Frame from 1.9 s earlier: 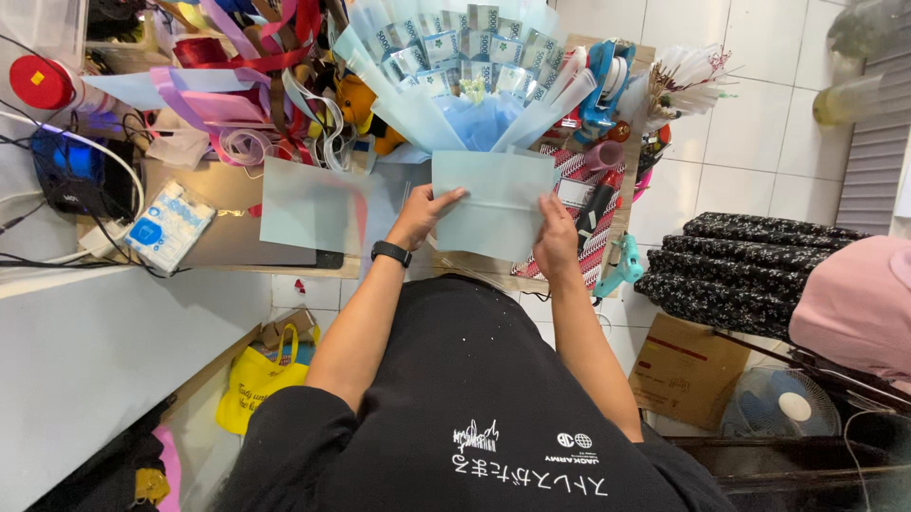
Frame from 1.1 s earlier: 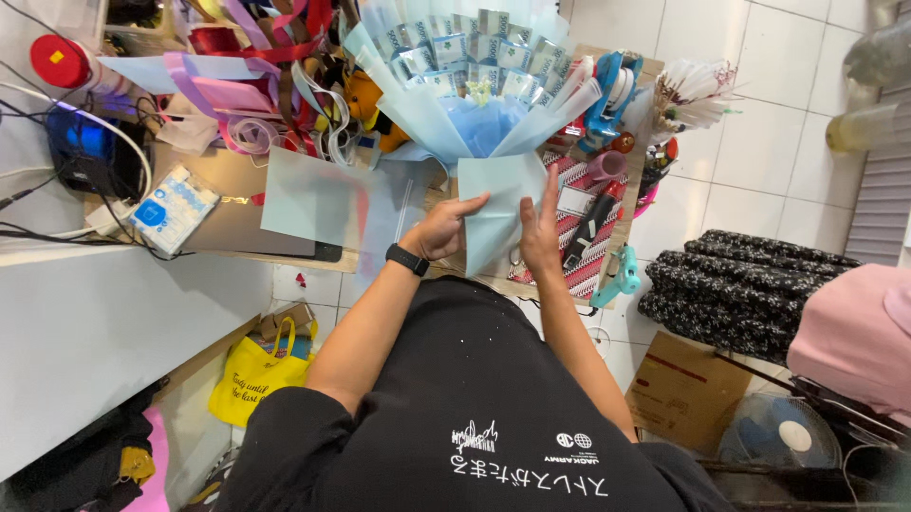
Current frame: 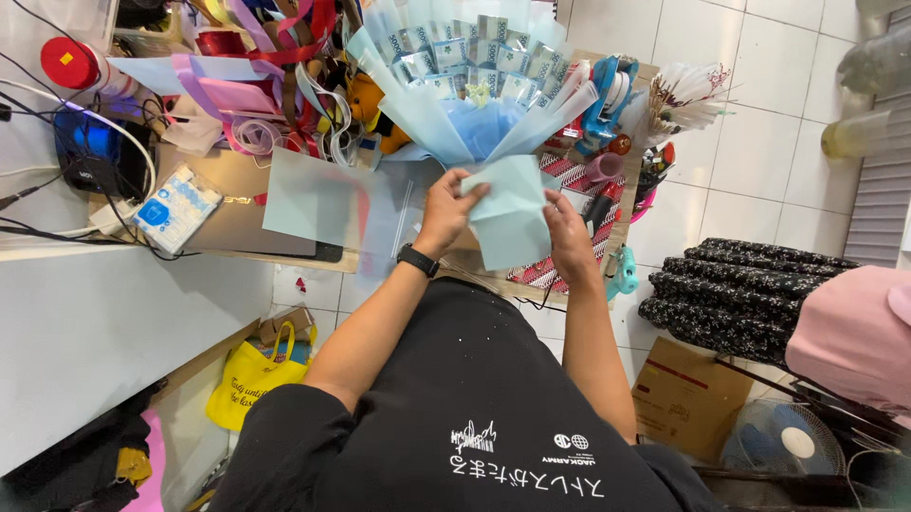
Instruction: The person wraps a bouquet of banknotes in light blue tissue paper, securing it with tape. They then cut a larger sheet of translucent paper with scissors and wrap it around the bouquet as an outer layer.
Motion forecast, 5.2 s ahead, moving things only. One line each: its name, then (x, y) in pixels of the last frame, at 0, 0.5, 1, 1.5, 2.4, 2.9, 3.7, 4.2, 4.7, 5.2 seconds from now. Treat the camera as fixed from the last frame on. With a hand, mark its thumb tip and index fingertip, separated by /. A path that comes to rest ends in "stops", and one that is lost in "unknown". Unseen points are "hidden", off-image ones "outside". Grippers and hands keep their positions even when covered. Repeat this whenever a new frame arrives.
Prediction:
folded light blue paper sheet: (507, 210) (496, 191) (485, 214) (471, 209) (499, 197) (496, 195) (479, 217) (479, 209) stops
translucent periwinkle wrapping sheet: (394, 210) (394, 210) (394, 210) (394, 210) (394, 210) (394, 210) (394, 210) (394, 210) (394, 210) (374, 208)
left hand: (492, 185)/(479, 179) (461, 178)/(449, 158) (470, 203)/(465, 195) (458, 178)/(444, 185) (474, 174)/(473, 161) (464, 165)/(468, 158) (454, 192)/(449, 190) (448, 176)/(449, 179) (443, 154)/(440, 155) (422, 173)/(408, 138)
right hand: (552, 205)/(545, 189) (530, 213)/(541, 187) (532, 210)/(531, 203) (556, 198)/(553, 188) (511, 192)/(530, 179) (499, 205)/(515, 189) (502, 186)/(507, 196) (507, 183)/(511, 190) (502, 166)/(508, 167) (498, 166)/(505, 166)

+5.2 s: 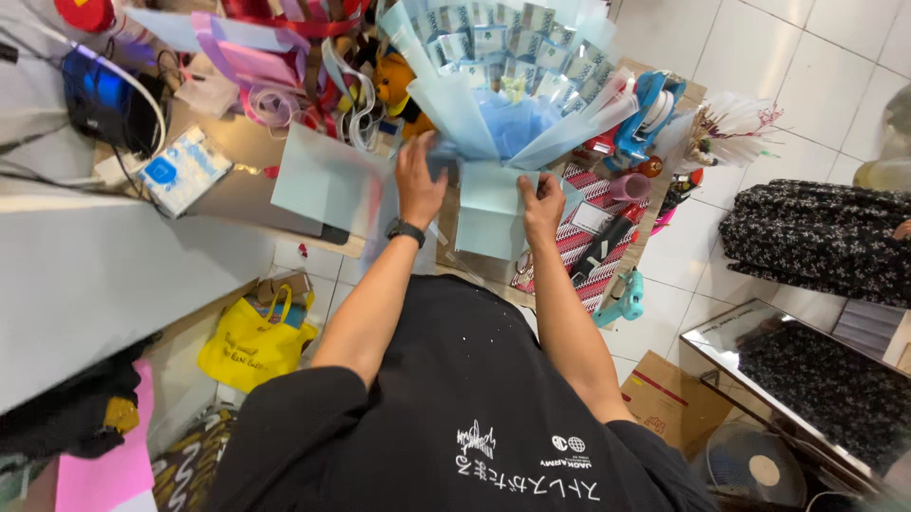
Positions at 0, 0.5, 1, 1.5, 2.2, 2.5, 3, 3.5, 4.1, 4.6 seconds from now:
flat pale blue paper sheet: (330, 181) (314, 200) (319, 210) stops
translucent periwinkle wrapping sheet: (389, 206) (397, 153) (394, 192) stops
left hand: (442, 171)/(432, 134) (408, 130)/(405, 141) (466, 162)/(464, 164) (462, 161)/(464, 165) (466, 152)/(466, 161) (465, 153)/(467, 162) (468, 155)/(463, 163) (505, 174)/(460, 160) (517, 170)/(464, 166) (513, 173)/(462, 160)
right hand: (522, 175)/(529, 176) (525, 172)/(531, 174) (525, 174)/(528, 178) (527, 175)/(528, 178) (527, 166)/(526, 168) (530, 169)/(529, 169) (523, 169)/(525, 174) (513, 172)/(516, 175) (503, 200)/(504, 202) (484, 247)/(492, 249)

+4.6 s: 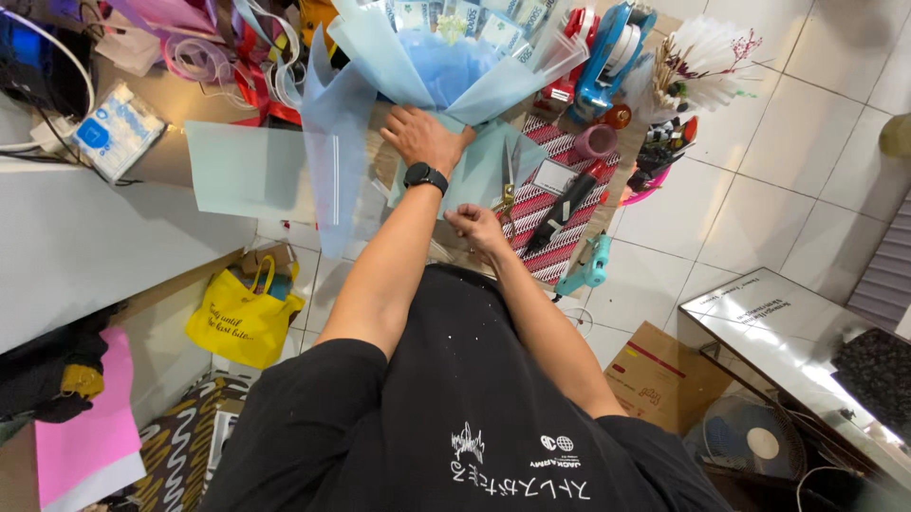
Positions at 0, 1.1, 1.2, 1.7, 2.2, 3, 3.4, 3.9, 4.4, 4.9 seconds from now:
folded light blue paper sheet: (444, 164) (440, 176) (441, 180) stops
strip of clear tape: hidden (561, 81) (564, 80) (543, 123) (482, 148) (467, 142) (465, 144) (466, 140) hidden hidden
left hand: (468, 128)/(411, 114) (462, 130)/(399, 121) (462, 136)/(399, 125) stops
right hand: (445, 211)/(454, 213) (564, 76)/(563, 76) (566, 79)/(564, 80) (544, 121)/(547, 123) (485, 170)/(482, 143) (463, 139)/(476, 130) (464, 145)/(469, 140) (462, 138)/(465, 139) (483, 143)/(489, 146) (563, 88)/(562, 87)

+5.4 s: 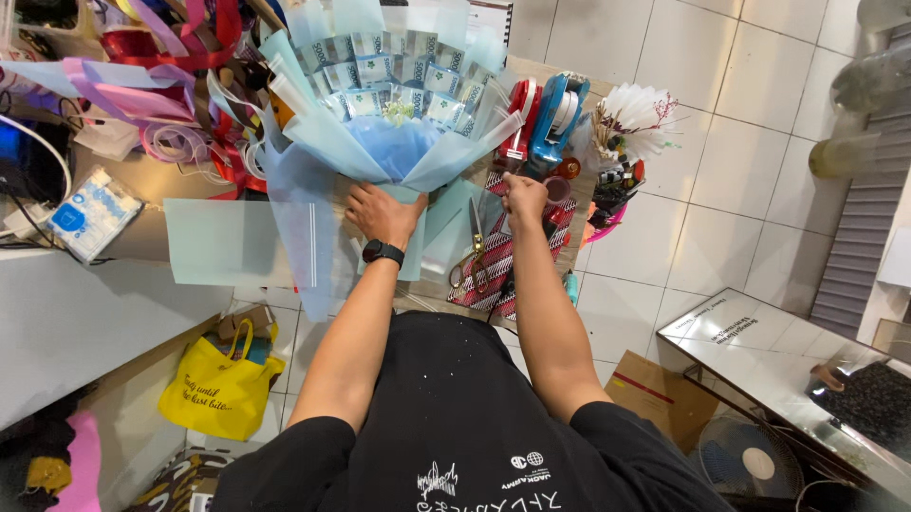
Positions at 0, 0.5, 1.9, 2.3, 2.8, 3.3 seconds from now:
folded light blue paper sheet: (410, 235) (410, 238) (391, 236) (395, 237) (404, 237) (406, 235)
strip of clear tape: (507, 175) (486, 208) (375, 188) (381, 189) (397, 190) hidden
left hand: (423, 195)/(369, 189) (428, 205)/(373, 195) (376, 185)/(378, 188) (384, 186)/(386, 188) (402, 188)/(402, 191) (395, 187)/(400, 193)
right hand: (506, 171)/(506, 178) (479, 208)/(478, 206) (385, 184)/(388, 178) (395, 186)/(400, 160) (398, 189)/(417, 184) (394, 185)/(415, 188)

